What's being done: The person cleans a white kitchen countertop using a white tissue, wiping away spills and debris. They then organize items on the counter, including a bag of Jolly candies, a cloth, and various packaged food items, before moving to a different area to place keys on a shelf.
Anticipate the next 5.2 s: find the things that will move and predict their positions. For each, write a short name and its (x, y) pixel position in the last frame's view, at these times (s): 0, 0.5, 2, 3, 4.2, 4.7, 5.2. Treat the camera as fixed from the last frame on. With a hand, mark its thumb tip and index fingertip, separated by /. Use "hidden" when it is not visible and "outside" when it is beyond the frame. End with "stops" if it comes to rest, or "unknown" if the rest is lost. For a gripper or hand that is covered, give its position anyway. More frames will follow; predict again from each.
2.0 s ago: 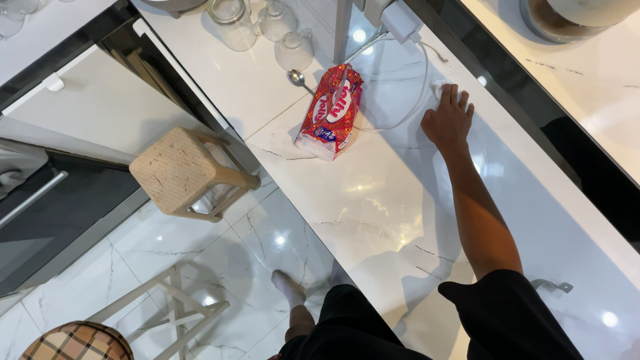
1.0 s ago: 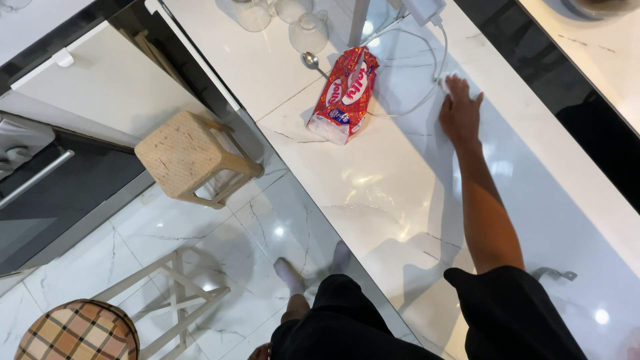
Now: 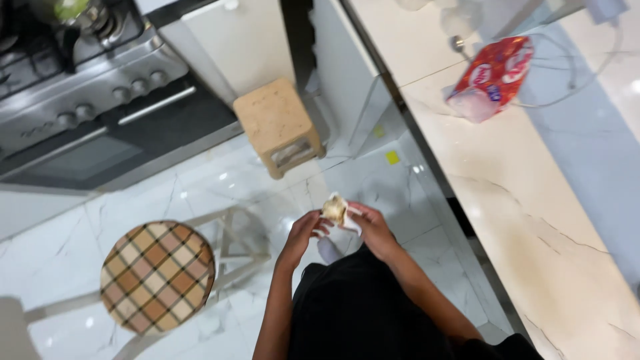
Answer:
crumpled white tissue: (337, 210) (264, 149) outside outside outside outside outside
left hand: (313, 215)/(326, 214) (259, 151)/(250, 143) outside/(5, 182) outside outside outside outside
right hand: (350, 214)/(341, 206) (279, 149)/(272, 145) outside outside outside outside outside

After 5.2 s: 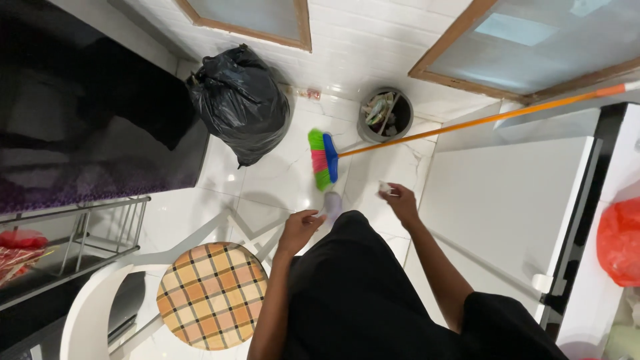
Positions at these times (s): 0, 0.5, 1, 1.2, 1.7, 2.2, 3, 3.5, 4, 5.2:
left hand: (324, 221)/(318, 215) (301, 233)/(299, 234) (284, 308)/(285, 308) outside/(281, 357) outside outside outside outside outside outside
right hand: (380, 192)/(386, 184) (394, 163)/(394, 158) (367, 232)/(371, 234) (348, 243)/(351, 250) (291, 313)/(301, 305) outside outside outside outside outside

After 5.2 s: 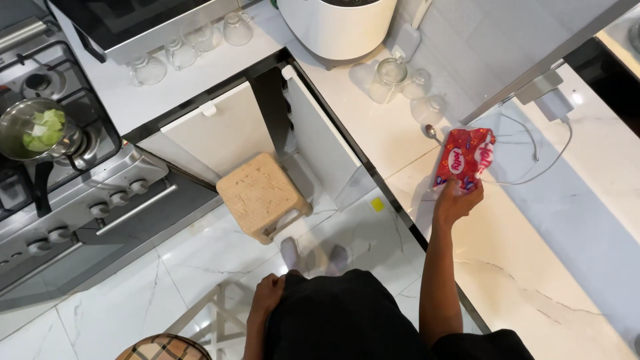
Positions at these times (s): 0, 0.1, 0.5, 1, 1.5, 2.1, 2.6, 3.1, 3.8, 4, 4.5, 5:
red Jolly packet: (464, 160) (463, 154) (375, 191) (406, 188) (434, 224) (473, 349) outside outside outside outside outside outside
left hand: (284, 274)/(280, 282) (291, 262)/(287, 268) (334, 188)/(338, 165) (368, 183)/(373, 155) (378, 201)/(391, 190) (439, 275)/(451, 281) outside outside outside outside outside (608, 359)/(593, 353)
right hand: (452, 175)/(484, 180) (463, 180)/(480, 178) (399, 208)/(417, 184) (427, 209)/(466, 186) (438, 258)/(498, 232) outside outside outside outside outside outside outside

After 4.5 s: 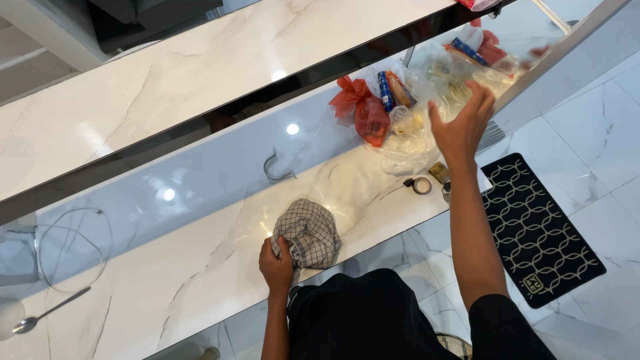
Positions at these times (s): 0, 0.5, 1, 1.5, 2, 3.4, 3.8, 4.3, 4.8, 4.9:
grey checked cloth: (307, 234) (288, 233) (225, 221) (219, 224) stops
orange-red plastic bag: (361, 109) (350, 110) (341, 126) (341, 138) (334, 143) (266, 184) (289, 177) (329, 168) outside outside
clear plastic bag with yellow food: (409, 135) (381, 149) (336, 178) (314, 186) (317, 198) (300, 219) stops
white plastic bag: hidden (397, 92) (393, 144) (353, 177) stops
orange sausage packet: (400, 90) (389, 112) (368, 150) (355, 195) (347, 207) (316, 223) stops
blue patterned snack tube: (385, 91) (381, 107) (365, 138) (349, 167) stops
left hand: (282, 238)/(282, 244) (258, 237)/(261, 240) (239, 229)/(205, 228) (352, 190)/(337, 164) (350, 202)/(339, 189) (248, 168)/(265, 150) (255, 174)/(270, 158) (312, 161)/(308, 148) (282, 197)/(307, 182) (284, 200)/(310, 186)
right hand: (430, 110)/(472, 83) (343, 175)/(343, 180) (351, 181)/(352, 171) (330, 236)/(332, 206) (347, 139)/(357, 122) (345, 184)/(342, 143) (347, 153)/(347, 139) (335, 187)/(336, 166) (433, 14)/outside (430, 12)/outside

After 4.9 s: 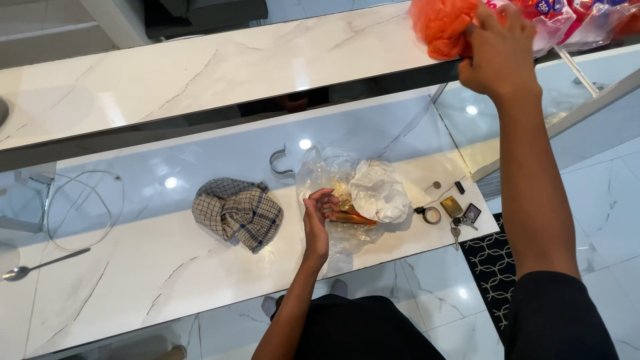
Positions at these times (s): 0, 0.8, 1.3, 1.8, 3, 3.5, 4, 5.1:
orange-red plastic bag: (443, 26) (461, 53) stops
clear plastic bag with yellow food: (337, 200) (330, 200) (319, 197) (321, 196) (310, 208) (287, 210) (261, 215) (262, 218)
white plastic bag: (379, 191) (379, 191) (417, 184) (433, 163) (423, 207) stops
orange sausage packet: (351, 216) (351, 216) (351, 216) (351, 216) (335, 181) (299, 229) (294, 189) (295, 190)
left hand: (304, 199)/(331, 191) (335, 206)/(308, 194) (285, 202)/(290, 199) (283, 209)/(286, 201) (285, 202)/(286, 188) (265, 203)/(262, 179) (256, 204)/(264, 176) (283, 171)/(294, 172)
right hand: (473, 55)/(477, 39) (373, 197)/(390, 161) (451, 173)/(454, 167) (487, 138)/(493, 131) (342, 193)/(345, 187) (321, 242)/(307, 224) (318, 200)/(319, 189) (317, 201)/(310, 197)

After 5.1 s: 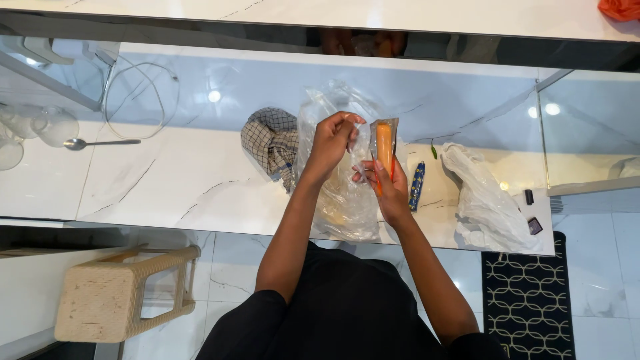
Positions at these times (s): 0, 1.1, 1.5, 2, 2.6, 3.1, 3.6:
clear plastic bag with yellow food: (340, 170) (332, 190) (333, 191) (334, 190) (342, 190) stops
orange sausage packet: (384, 150) (329, 171) (323, 173) (325, 171) (334, 170) stops
blue patterned snack tube: (417, 186) (417, 186) (419, 181) (461, 157) (513, 155) outside outside
left hand: (353, 119)/(364, 124) (300, 173)/(316, 169) (286, 180)/(299, 176) (291, 183)/(302, 178) (299, 181)/(310, 176) (298, 177)/(308, 172) (301, 171)/(311, 167)
right hand: (378, 164)/(370, 156) (372, 161)/(353, 152) (406, 189)/(427, 172) (466, 158)/(446, 157) (524, 157)/(499, 147) outside outside

